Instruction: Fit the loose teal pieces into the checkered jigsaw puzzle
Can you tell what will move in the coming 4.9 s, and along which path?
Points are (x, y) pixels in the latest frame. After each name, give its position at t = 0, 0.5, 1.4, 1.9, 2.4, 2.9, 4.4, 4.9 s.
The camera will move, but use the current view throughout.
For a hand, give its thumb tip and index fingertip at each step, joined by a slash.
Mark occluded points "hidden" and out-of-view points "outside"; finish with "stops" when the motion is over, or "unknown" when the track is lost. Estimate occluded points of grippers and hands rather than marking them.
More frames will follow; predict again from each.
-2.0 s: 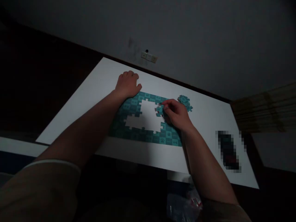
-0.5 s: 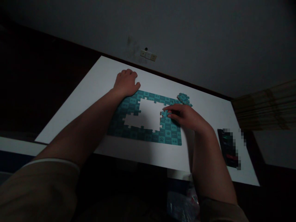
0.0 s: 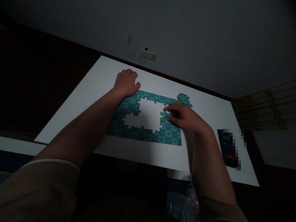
teal jigsaw piece: hidden (183, 99) (181, 108) (154, 117) (156, 114) (162, 107) (172, 104) (167, 106)
right hand: (166, 116)/(162, 111) (188, 102)/(184, 100) (172, 117)/(175, 106) (157, 120)/(153, 121) (158, 115)/(155, 111) (166, 107)/(163, 102) (169, 104)/(170, 98) (167, 108)/(164, 102)

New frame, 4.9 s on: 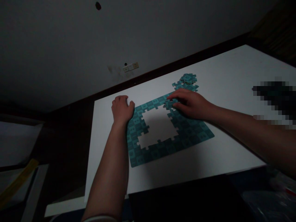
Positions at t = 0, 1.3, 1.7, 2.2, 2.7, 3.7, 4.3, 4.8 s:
teal jigsaw piece: (170, 104) (170, 108) (171, 109) (171, 109) (170, 109) (158, 117) stops
right hand: (172, 106)/(165, 102) (171, 108)/(165, 109) (172, 111)/(167, 110) (170, 112)/(167, 111) (173, 110)/(166, 110) (165, 117)/(160, 116) (164, 119)/(158, 116) (163, 121)/(157, 117)

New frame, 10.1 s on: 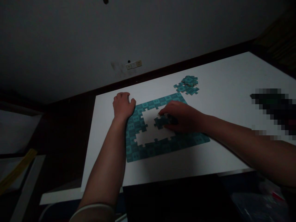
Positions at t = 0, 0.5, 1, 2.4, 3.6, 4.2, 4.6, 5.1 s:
teal jigsaw piece: (160, 122) (163, 125) (165, 130) (164, 127) (164, 129) stops
right hand: (166, 124)/(158, 116) (169, 130)/(157, 117) (171, 133)/(158, 123) (167, 126)/(162, 124) stops

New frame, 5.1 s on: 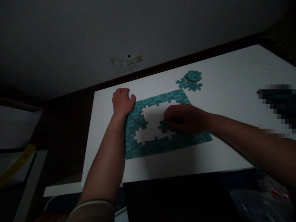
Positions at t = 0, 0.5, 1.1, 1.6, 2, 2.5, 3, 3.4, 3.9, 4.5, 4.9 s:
teal jigsaw piece: (165, 127) (165, 127) (165, 127) (164, 127) (162, 117) (162, 115) (162, 115) (161, 126) (158, 132) stops
right hand: (168, 123)/(162, 123) (168, 123)/(163, 124) (167, 124)/(162, 124) (168, 124)/(162, 122) (171, 114)/(163, 110) (170, 112)/(163, 110) (169, 112)/(165, 112) (167, 119)/(164, 118) (165, 125)/(161, 123) (165, 129)/(159, 128) (165, 130)/(158, 129)

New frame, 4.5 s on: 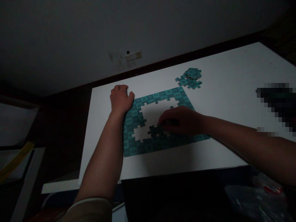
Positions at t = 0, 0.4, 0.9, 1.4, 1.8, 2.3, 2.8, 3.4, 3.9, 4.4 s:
teal jigsaw piece: (156, 131) (155, 130) (155, 129) (152, 128) (151, 127) (151, 128) (151, 128) (151, 130) stops
right hand: (163, 127)/(158, 126) (163, 128)/(157, 127) (162, 130)/(156, 130) (160, 131)/(150, 130) (159, 129)/(150, 129) (162, 127)/(148, 123) (160, 127)/(150, 124) (159, 127)/(153, 126) (159, 129)/(155, 130) (160, 131)/(158, 135)

